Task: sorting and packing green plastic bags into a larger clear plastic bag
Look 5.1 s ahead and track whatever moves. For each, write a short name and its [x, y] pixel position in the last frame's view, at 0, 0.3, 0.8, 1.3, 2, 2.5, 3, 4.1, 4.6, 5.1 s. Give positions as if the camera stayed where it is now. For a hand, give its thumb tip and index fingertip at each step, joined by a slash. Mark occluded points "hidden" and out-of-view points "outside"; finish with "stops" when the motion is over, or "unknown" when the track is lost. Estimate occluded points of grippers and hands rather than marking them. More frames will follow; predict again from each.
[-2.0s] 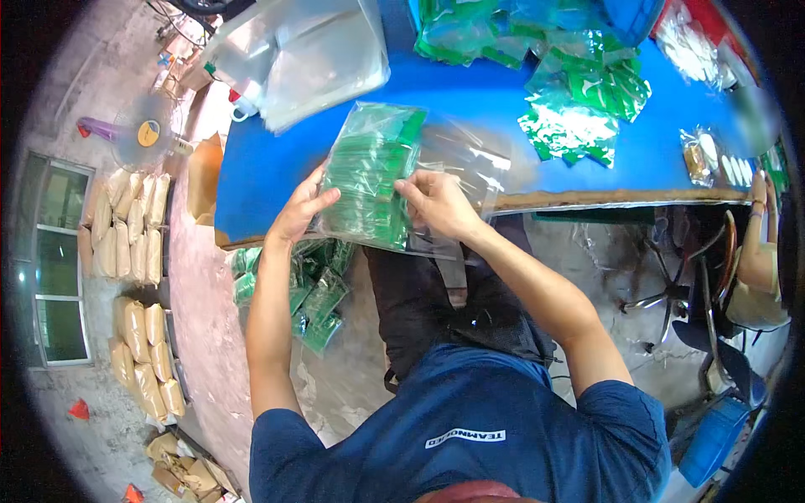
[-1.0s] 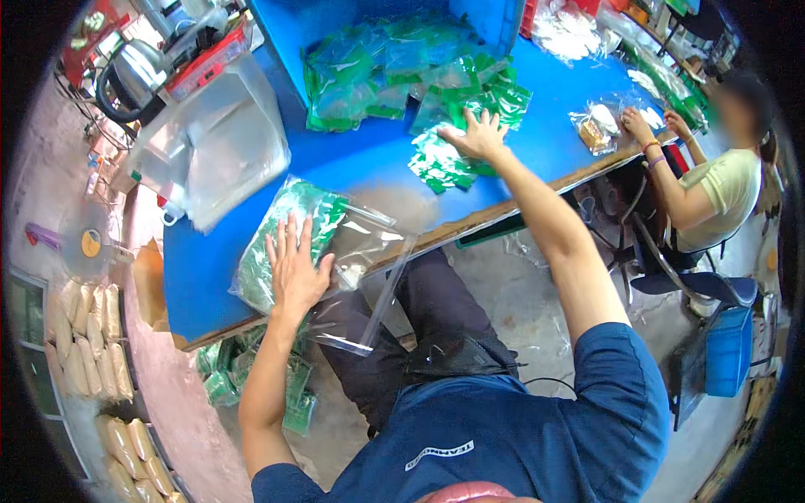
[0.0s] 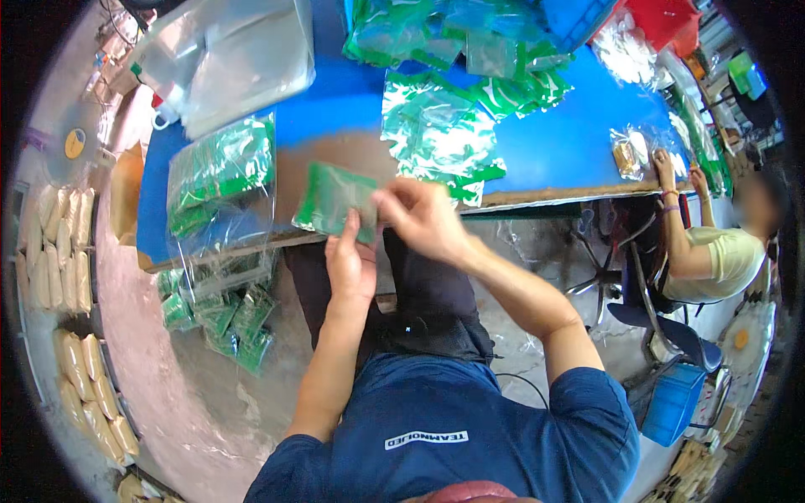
stack of small green plastic bags: [337, 201] [335, 224] [358, 224] [340, 234] [346, 233] [339, 228] [343, 223] [332, 248] [333, 237] [328, 234]
loose pile of green plastic bags: [440, 136] [436, 132] [436, 137] [436, 137] [404, 129] [381, 123] stops
left hand: [349, 213]/[354, 200] [346, 239]/[348, 228] [375, 244]/[371, 232] [346, 261]/[343, 239] [354, 263]/[350, 247] [357, 248]/[349, 233] [345, 250]/[348, 234] [334, 271]/[340, 248] [351, 256]/[347, 235] [348, 257]/[344, 236]
right hand: [377, 201]/[382, 196] [400, 199]/[406, 151] [401, 240]/[390, 207] [405, 240]/[401, 216] [402, 130]/[429, 110] [413, 108]/[426, 86] [377, 168]/[389, 166] [393, 244]/[371, 249] [381, 220]/[358, 207] [361, 204]/[346, 195]

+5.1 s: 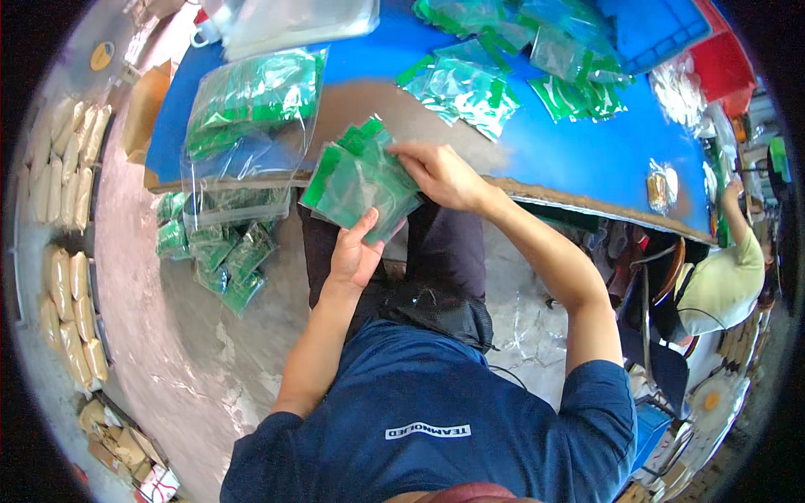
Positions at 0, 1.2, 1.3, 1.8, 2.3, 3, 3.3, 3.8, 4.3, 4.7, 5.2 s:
stack of small green plastic bags: [360, 182] [381, 182] [385, 180] [365, 182] [364, 187] [357, 192] [359, 191] [359, 182] [349, 184] [354, 179] [374, 170]
loose pile of green plastic bags: [459, 91] [459, 91] [469, 82] [445, 98] [444, 103] [433, 115] [427, 97] [427, 84] hidden hidden hidden
left hand: [375, 211]/[374, 189] [379, 215]/[383, 192] [378, 214]/[382, 192] [359, 218]/[362, 193] [357, 225]/[363, 198] [339, 231]/[350, 203] [360, 228]/[357, 198] [356, 220]/[355, 193] [353, 219]/[350, 190] [360, 215]/[352, 188] [358, 217]/[359, 183]
right hand: [404, 160]/[390, 147] [434, 177]/[418, 155] [441, 127]/[442, 105] [429, 187]/[421, 156] [442, 157]/[464, 117] [489, 149]/[484, 127] [421, 195]/[416, 158] [413, 111]/[420, 90] [369, 166]/[392, 120] [384, 163]/[411, 117] [404, 159]/[400, 148]

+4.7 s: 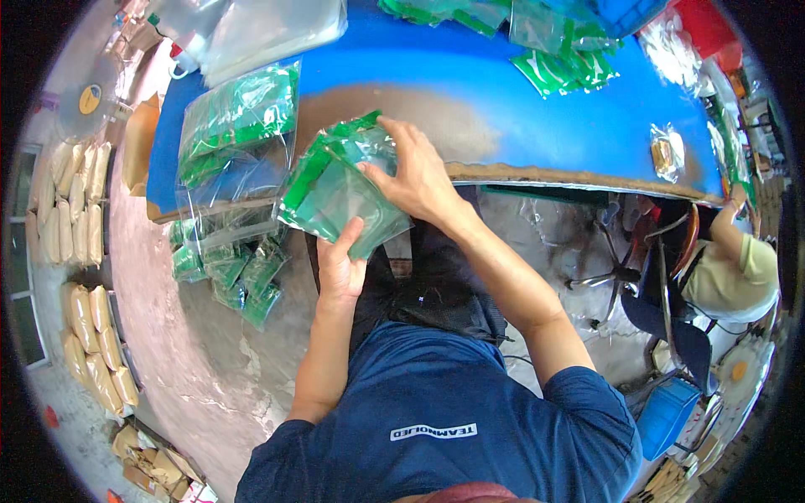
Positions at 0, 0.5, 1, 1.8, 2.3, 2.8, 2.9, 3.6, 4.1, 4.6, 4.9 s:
stack of small green plastic bags: [342, 185] [360, 173] [368, 139] [386, 104] [383, 101] [363, 100] [340, 100] [335, 202] [337, 201] [345, 195] [361, 203]
loose pile of green plastic bags: [565, 70] [565, 70] [565, 70] [565, 70] [559, 78] [524, 90] [508, 98] [471, 108] [496, 102] [492, 101] [489, 112]
left hand: [352, 220]/[343, 194] [352, 222]/[350, 188] [365, 165]/[366, 138] [410, 142]/[394, 94] [400, 141]/[389, 110] [375, 132]/[359, 102] [352, 133]/[339, 106] [328, 237]/[350, 210] [320, 239]/[330, 211] [347, 229]/[345, 201] [355, 249]/[359, 215]
right hand: [369, 165]/[390, 114] [386, 158]/[382, 148] [394, 132]/[424, 93] [402, 148]/[419, 96] [550, 69]/[592, 59] [522, 92]/[566, 78] [504, 104]/[556, 91] [422, 172]/[427, 153] [374, 102]/[400, 73] [409, 126]/[426, 115] [486, 176]/[498, 125]

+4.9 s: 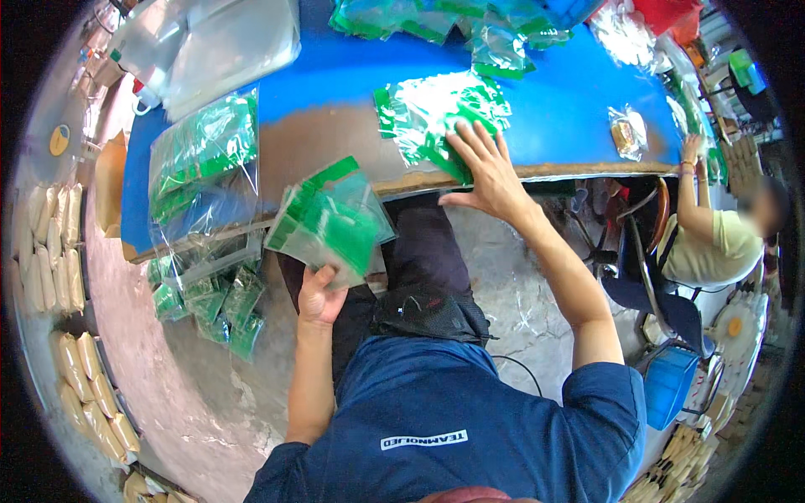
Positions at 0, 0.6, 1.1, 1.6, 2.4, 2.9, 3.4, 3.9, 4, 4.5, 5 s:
stack of small green plastic bags: [328, 223] [352, 208] [329, 199] [313, 211] [316, 205] [317, 205] [321, 210] [320, 215] [328, 209] [318, 182] [334, 127]
loose pile of green plastic bags: [443, 117] [445, 115] [450, 110] [450, 110] [450, 110] [450, 110] [374, 116] hidden hidden hidden hidden
left hand: [328, 269]/[327, 235] [340, 251]/[353, 217] [314, 235]/[330, 207] [314, 254]/[311, 225] [303, 245]/[320, 214] [313, 249]/[316, 221] [316, 254]/[316, 223] [322, 261]/[320, 228] [326, 260]/[325, 228] [347, 238]/[326, 196] [345, 166]/[301, 98]
right hand: [448, 181]/[454, 129] [409, 110]/[442, 88] [381, 163]/[390, 161] [362, 181]/[372, 174] [406, 121]/[421, 115] [387, 129]/[400, 124] [362, 152]/[370, 131] [351, 180]/[346, 150] [365, 163]/[369, 131] [347, 211]/[385, 109] [346, 163]/[365, 79]

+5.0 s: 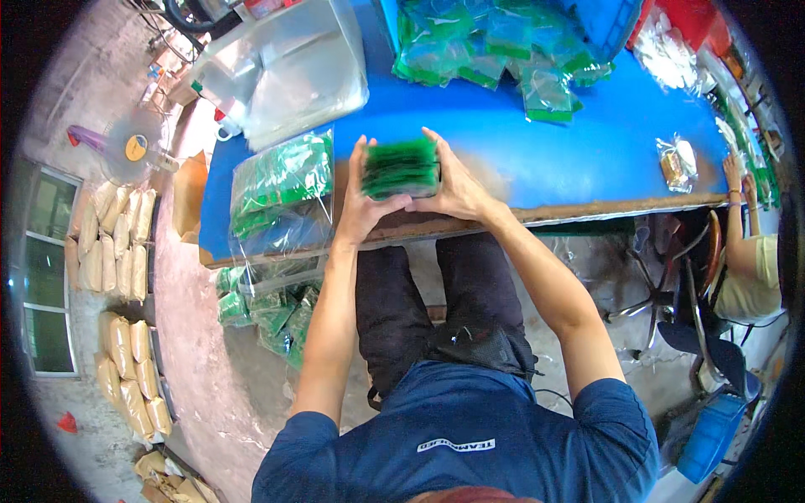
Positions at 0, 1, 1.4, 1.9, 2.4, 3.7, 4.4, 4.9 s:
large clear plastic bag with green bags: [282, 201] [282, 201] [282, 201] [282, 201] [282, 201] [304, 199] [349, 197] [358, 202]
stack of small green plastic bags: [400, 170] [397, 170] [394, 218] [402, 236] [421, 198] [386, 210] [355, 187] [350, 188]
left hand: [409, 205]/[370, 143] [415, 204]/[396, 153] [406, 257]/[397, 207] [343, 269]/[361, 196] [320, 261]/[285, 237] [331, 194]/[325, 193] [351, 174]/[336, 158] [287, 174]/[307, 162]
right hand: [410, 202]/[426, 127] [416, 210]/[417, 146] [428, 231]/[425, 202] [432, 241]/[430, 204] [435, 224]/[463, 147] [391, 197]/[393, 185] [362, 158]/[360, 163] [359, 146]/[375, 158]

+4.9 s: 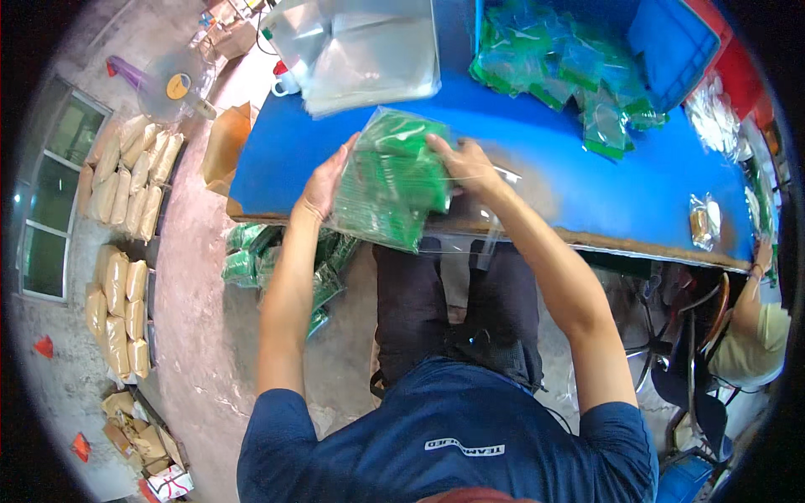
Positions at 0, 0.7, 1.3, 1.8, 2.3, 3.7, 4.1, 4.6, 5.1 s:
large clear plastic bag with green bags: [409, 186] [451, 175] [451, 197] [445, 191] [442, 182] [437, 186] [443, 182] [439, 191] [439, 192]
stack of small green plastic bags: [409, 170] [429, 180] [430, 189] [417, 185] [412, 179] [408, 179] [409, 179] [404, 179] [402, 181]
left hand: [349, 140]/[368, 134] [372, 139]/[389, 131] [395, 194]/[386, 146] [389, 205]/[374, 149] [389, 200]/[379, 151] [379, 184]/[371, 152] [382, 188]/[370, 152] [382, 181]/[371, 146] [378, 178]/[369, 158]
right hand: [430, 132]/[438, 147] [448, 175]/[480, 150] [465, 163]/[462, 165] [449, 198]/[457, 215] [438, 183]/[440, 199] [423, 200]/[409, 196] [472, 193]/[464, 196] [445, 225]/[438, 219] [444, 253]/[423, 230]

